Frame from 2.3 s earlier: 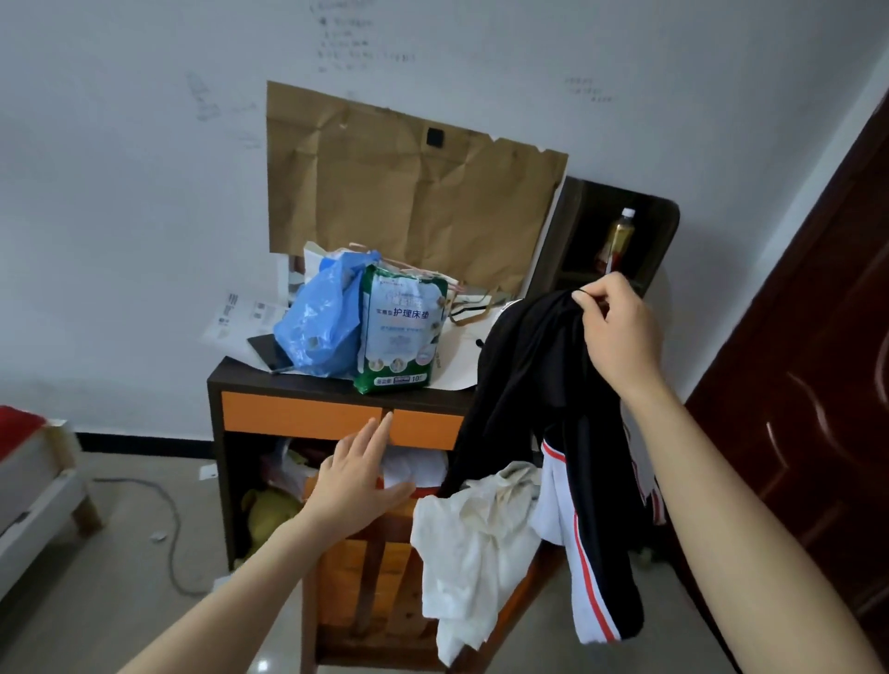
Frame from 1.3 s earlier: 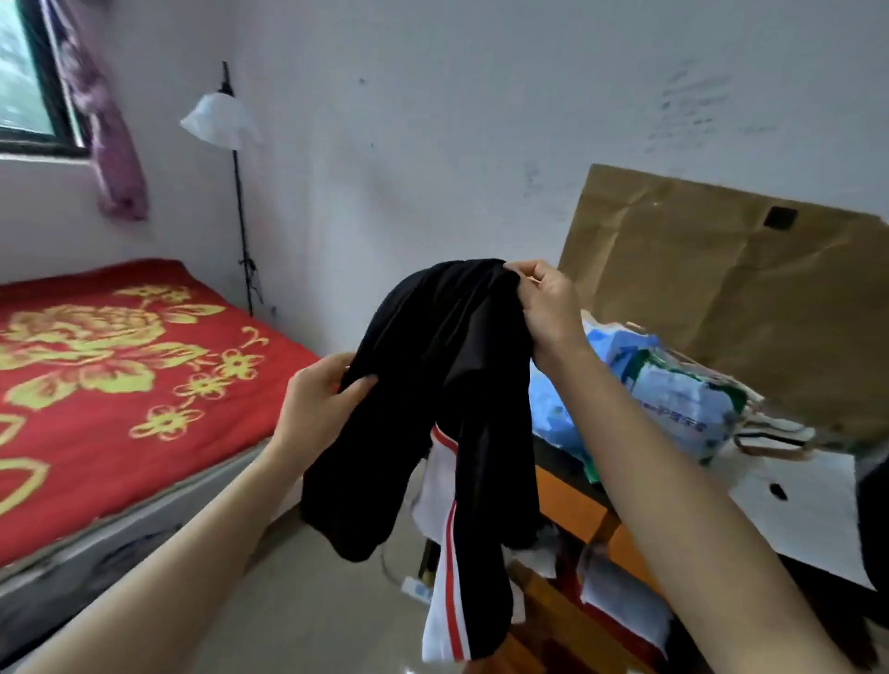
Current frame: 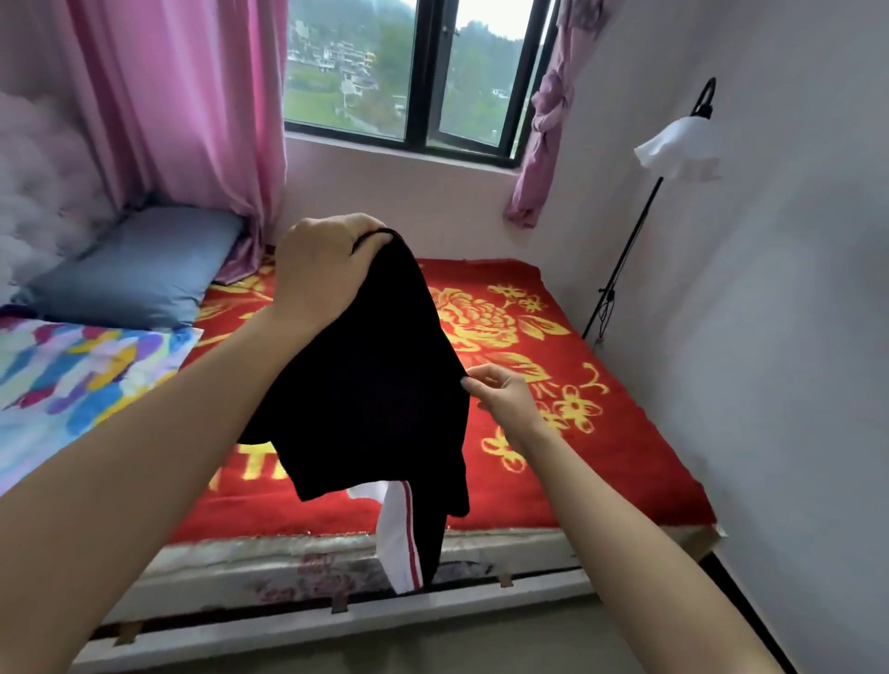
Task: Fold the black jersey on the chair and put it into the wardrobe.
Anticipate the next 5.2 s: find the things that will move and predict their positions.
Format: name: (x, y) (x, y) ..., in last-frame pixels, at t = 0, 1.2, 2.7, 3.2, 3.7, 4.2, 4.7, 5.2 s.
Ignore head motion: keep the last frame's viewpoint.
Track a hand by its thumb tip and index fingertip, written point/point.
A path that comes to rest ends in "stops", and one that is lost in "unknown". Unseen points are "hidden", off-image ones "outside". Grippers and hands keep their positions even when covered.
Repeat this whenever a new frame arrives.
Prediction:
black jersey with white sleeves: (382, 396) (289, 268) (343, 311) (345, 300) (366, 263) (388, 285) (361, 341) (372, 398)
left hand: (383, 220)/(386, 219) (207, 141)/(201, 136) (340, 276)/(338, 277) (341, 255)/(331, 252) (362, 285)/(333, 256) (306, 260)/(297, 250) (289, 297)/(280, 295) (298, 407)/(307, 401)
right hand: (461, 381)/(462, 381) (411, 251)/(410, 252) (373, 255)/(364, 246) (378, 178)/(366, 169) (407, 82)/(405, 75) (483, 184)/(479, 175) (462, 297)/(473, 303) (464, 386)/(479, 379)

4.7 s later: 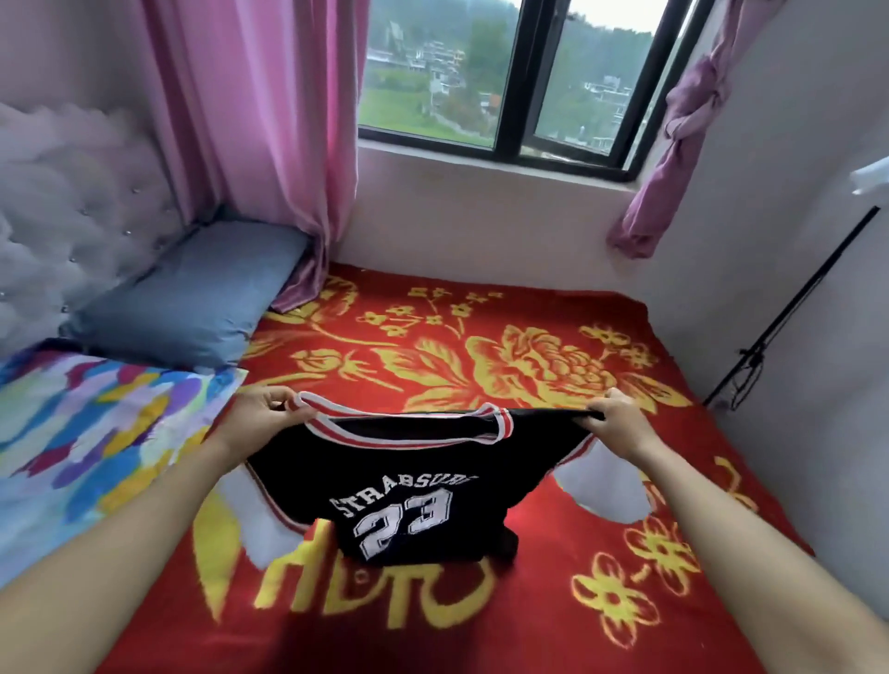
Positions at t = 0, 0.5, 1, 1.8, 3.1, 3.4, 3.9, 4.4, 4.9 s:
black jersey with white sleeves: (414, 493) (423, 562) (423, 419) (413, 455) (427, 495) (422, 500) (414, 537) stops
left hand: (313, 413)/(298, 416) (313, 573)/(328, 564) (376, 323)/(366, 310) (345, 539)/(327, 524) (334, 603)/(327, 602) (297, 596)/(292, 597) (263, 647)/outside (295, 614)/(275, 605) (378, 521)/(368, 501)
right hand: (576, 417)/(595, 434) (563, 541)/(589, 543) (525, 356)/(544, 351) (488, 539)/(504, 532) (551, 587)/(554, 580) (557, 605)/(564, 606) outside (544, 621)/(556, 620) (525, 498)/(532, 512)

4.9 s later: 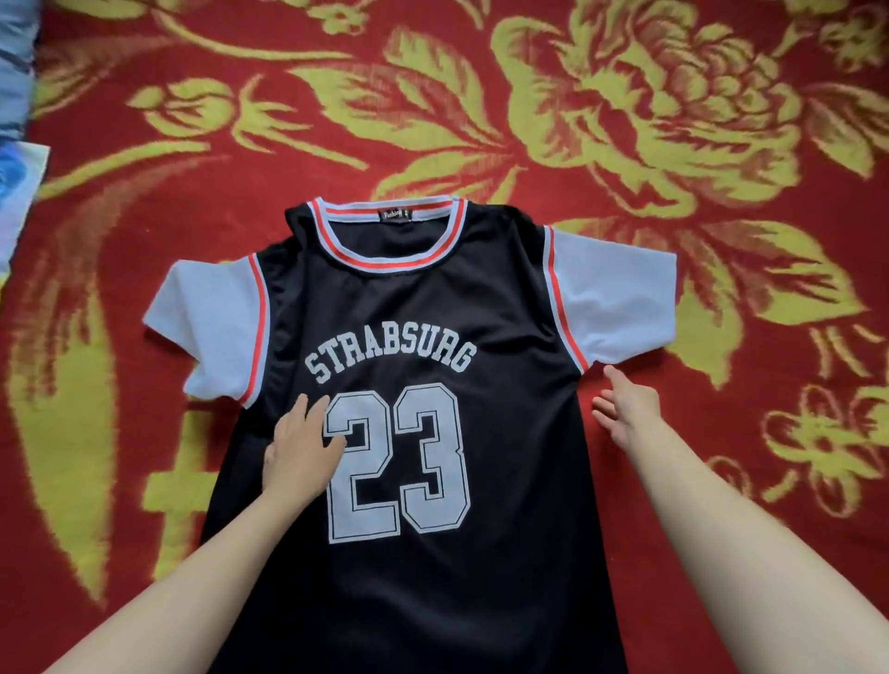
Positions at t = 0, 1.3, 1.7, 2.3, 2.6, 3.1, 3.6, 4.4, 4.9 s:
black jersey with white sleeves: (410, 452) (406, 435) (402, 440) (396, 431) (410, 441) (403, 434) (413, 402) (397, 391) (407, 482)
left hand: (338, 430)/(320, 390) (348, 416)/(349, 382) (210, 384)/(178, 402) (207, 312)/(174, 260) (349, 395)/(331, 353) (248, 400)/(244, 385) (301, 250)/(282, 268) (204, 309)/(229, 281) (268, 478)/(278, 461)
right hand: (601, 371)/(607, 383) (492, 368)/(502, 343) (474, 386)/(502, 342) (474, 388)/(501, 342) (475, 387)/(500, 341) (491, 314)/(507, 309) (491, 224)/(518, 213) (561, 264)/(571, 246) (517, 423)/(504, 406)

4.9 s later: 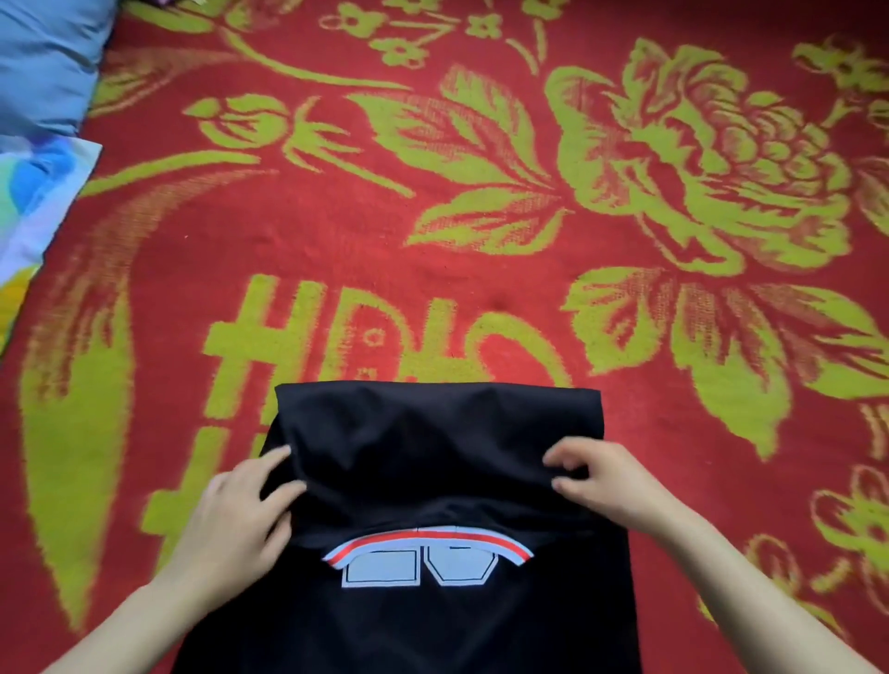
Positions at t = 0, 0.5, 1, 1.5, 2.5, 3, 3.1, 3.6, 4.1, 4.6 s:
black jersey with white sleeves: (431, 535) (421, 541) (428, 532) (417, 665) (409, 665) outside outside outside outside outside
left hand: (282, 515)/(293, 496) (301, 400)/(292, 379) (316, 401)/(322, 345) (247, 577)/(282, 538) (262, 506)/(263, 489) outside outside outside/(235, 626) outside/(152, 664) outside
right hand: (554, 480)/(539, 458) (554, 403)/(569, 391) (590, 399)/(581, 378) (669, 559)/(664, 548) (608, 511)/(604, 500) outside outside outside/(631, 647) outside outside

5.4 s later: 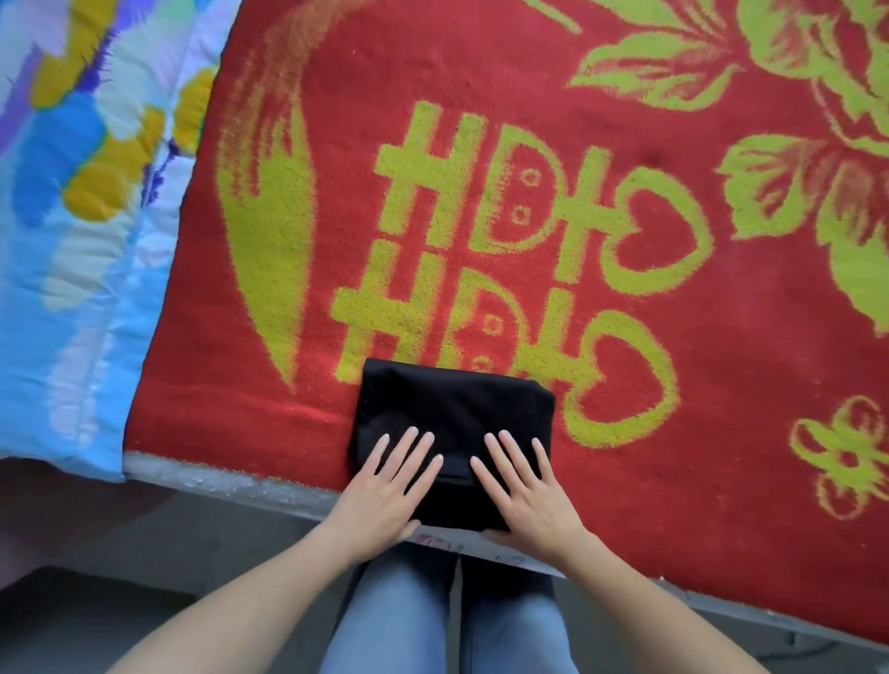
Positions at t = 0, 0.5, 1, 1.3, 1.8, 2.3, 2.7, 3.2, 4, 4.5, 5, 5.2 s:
black jersey with white sleeves: (451, 438) (451, 428) (462, 438) (461, 442) (455, 496) hidden hidden hidden outside outside outside outside
left hand: (394, 552)/(410, 464) (404, 567)/(415, 460) (426, 402)/(423, 339) (430, 405)/(434, 340) (374, 482)/(397, 416) outside unknown
right hand: (494, 551)/(488, 464) (504, 497)/(478, 451) (504, 403)/(507, 344) (506, 409)/(499, 351) (527, 440)/(503, 406) outside/(394, 672) unknown

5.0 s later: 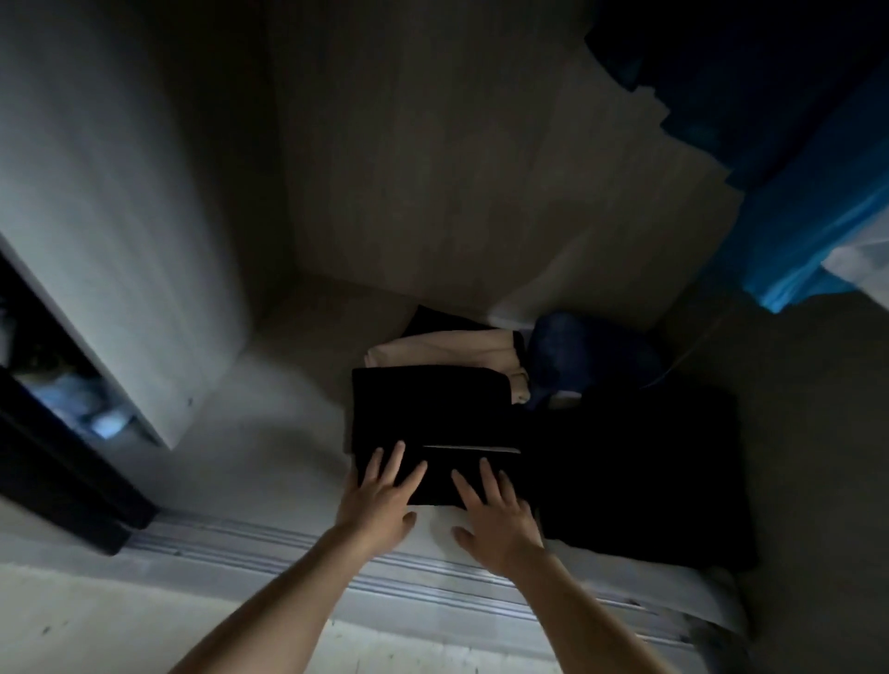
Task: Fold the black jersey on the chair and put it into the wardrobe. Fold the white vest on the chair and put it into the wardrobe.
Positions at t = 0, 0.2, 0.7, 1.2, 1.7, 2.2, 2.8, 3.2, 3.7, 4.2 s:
left hand: (414, 506)/(424, 454) (402, 511)/(414, 457) (520, 603)/(519, 475) unknown
right hand: (452, 523)/(453, 462) (463, 534)/(460, 474) outside/(670, 523) unknown

